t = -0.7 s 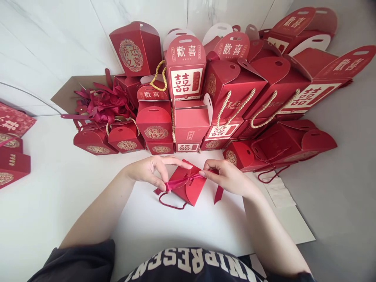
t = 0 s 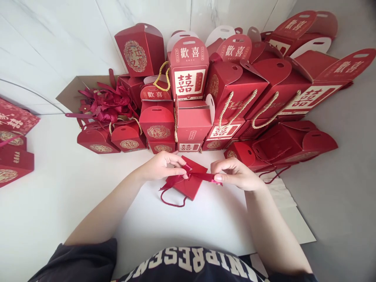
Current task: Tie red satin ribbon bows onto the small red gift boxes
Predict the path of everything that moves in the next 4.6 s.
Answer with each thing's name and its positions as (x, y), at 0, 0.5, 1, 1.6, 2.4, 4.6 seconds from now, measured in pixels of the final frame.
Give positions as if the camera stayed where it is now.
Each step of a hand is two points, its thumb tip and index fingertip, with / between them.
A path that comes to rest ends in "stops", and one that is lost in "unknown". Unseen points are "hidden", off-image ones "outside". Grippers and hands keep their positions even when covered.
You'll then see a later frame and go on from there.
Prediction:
left hand: (187, 172)/(189, 174) (190, 177)/(190, 178) (193, 174)/(190, 174) (178, 167)/(174, 164) (179, 175)/(163, 175) unknown
right hand: (212, 178)/(214, 183) (191, 177)/(184, 174) (195, 168)/(194, 170) (213, 162)/(212, 164) (203, 170)/(210, 178) (208, 169)/(215, 178)

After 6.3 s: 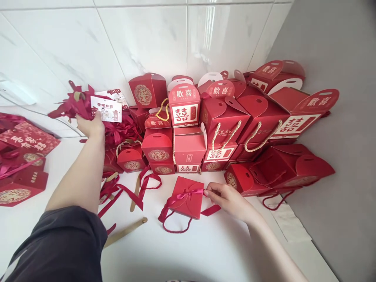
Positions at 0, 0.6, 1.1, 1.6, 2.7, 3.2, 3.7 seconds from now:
large bundle of red ribbons and tags: (88, 106) (101, 114) (111, 119) stops
small bunch of ribbons, tags and gold straps: (122, 192) (122, 192) (108, 194) (119, 212) (145, 190) (133, 175) (141, 191)

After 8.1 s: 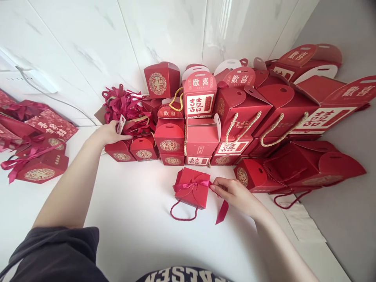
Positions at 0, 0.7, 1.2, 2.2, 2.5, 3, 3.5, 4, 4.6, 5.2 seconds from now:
small red gift box with cord handle: (192, 188) (192, 188) (192, 188) (195, 195) (196, 201) (192, 206) (193, 207) (193, 206) (193, 207) (197, 205)
red satin ribbon: (193, 185) (193, 184) (194, 184) (195, 191) (197, 193) (194, 195) (189, 198) (193, 199) (189, 197) (194, 194)
small bunch of ribbons, tags and gold straps: hidden (139, 123) (131, 127) stops
right hand: (212, 185)/(221, 195) (211, 185)/(220, 195) (215, 179)/(218, 195) (214, 186)/(220, 198) (214, 189)/(218, 197) (205, 200)/(199, 194) (197, 198)/(193, 187) (202, 188)/(202, 189) (200, 196)/(197, 200) (199, 195)/(199, 195)

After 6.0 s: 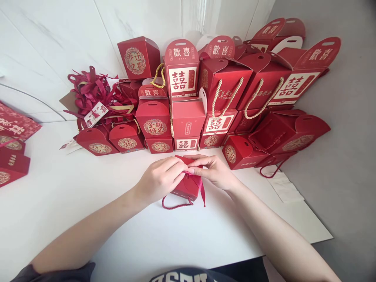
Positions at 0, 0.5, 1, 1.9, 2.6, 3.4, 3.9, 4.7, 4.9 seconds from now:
small red gift box with cord handle: (187, 183) (186, 181) (183, 180) (186, 175) (187, 175) (188, 178) (189, 178) (189, 180) (187, 181)
left hand: (181, 170)/(183, 174) (183, 172)/(169, 171) (182, 167)/(179, 170) (176, 172)/(180, 167) (170, 165)/(173, 166) (184, 179)/(169, 172) (183, 182)/(167, 171) (181, 182)/(166, 171) (180, 171)/(167, 173)
right hand: (188, 171)/(184, 169) (191, 168)/(189, 170) (193, 164)/(194, 170) (198, 167)/(197, 164) (197, 166)/(197, 165) (196, 165)/(199, 174) (197, 164)/(205, 174) (199, 162)/(206, 170) (207, 152)/(206, 159)

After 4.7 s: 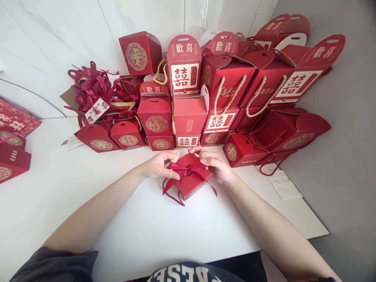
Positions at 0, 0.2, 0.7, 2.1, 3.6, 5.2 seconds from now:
small red gift box with cord handle: (190, 176) (188, 178) (187, 176) (188, 180) (189, 177) (164, 187)
red satin ribbon: (188, 170) (185, 172) (184, 170) (189, 175) (190, 172) (161, 175)
left hand: (182, 179)/(167, 167) (182, 168)/(168, 170) (178, 165)/(162, 171) (180, 185)/(167, 174) (181, 185)/(168, 174) (155, 207)/(166, 162)
right hand: (200, 159)/(207, 167) (208, 149)/(207, 156) (209, 186)/(216, 194) (202, 168)/(204, 171) (202, 161)/(209, 171) (200, 173)/(196, 177)

